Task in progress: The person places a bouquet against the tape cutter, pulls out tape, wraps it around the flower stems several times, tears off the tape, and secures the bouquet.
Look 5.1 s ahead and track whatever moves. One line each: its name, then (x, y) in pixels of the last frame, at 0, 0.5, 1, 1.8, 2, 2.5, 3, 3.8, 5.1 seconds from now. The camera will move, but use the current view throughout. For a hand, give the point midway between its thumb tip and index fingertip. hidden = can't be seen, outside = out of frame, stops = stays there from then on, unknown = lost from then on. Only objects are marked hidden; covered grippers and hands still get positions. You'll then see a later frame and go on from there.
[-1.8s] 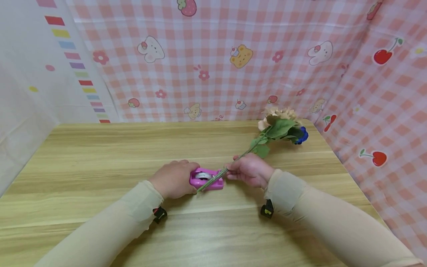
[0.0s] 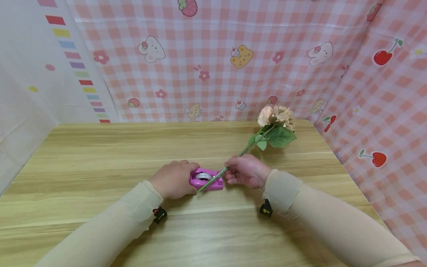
bouquet of blue and peach flowers: (266, 133) (265, 134) (266, 135) (264, 131) (264, 128) (264, 126) (265, 132) (267, 120) (270, 132)

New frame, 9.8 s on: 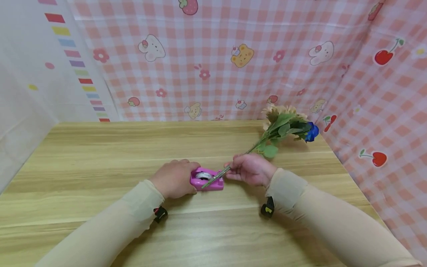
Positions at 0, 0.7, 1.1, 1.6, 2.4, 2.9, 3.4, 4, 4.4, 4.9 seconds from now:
bouquet of blue and peach flowers: (274, 131) (271, 139) (271, 136) (268, 135) (272, 127) (274, 127) (273, 128) (271, 133) (273, 129) (270, 135)
right hand: (230, 162) (225, 165) (223, 169) (221, 166) (222, 165) (228, 163) stops

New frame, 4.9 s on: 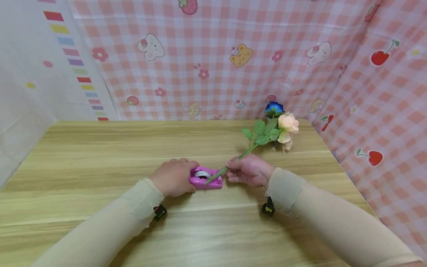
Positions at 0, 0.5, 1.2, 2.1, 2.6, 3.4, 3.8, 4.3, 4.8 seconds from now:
bouquet of blue and peach flowers: (268, 134) (274, 120) (274, 137) (275, 130) (278, 130) stops
right hand: (225, 163) (228, 158) (226, 164) (222, 165) (228, 165) (234, 164) (236, 164) (238, 168) (224, 170)

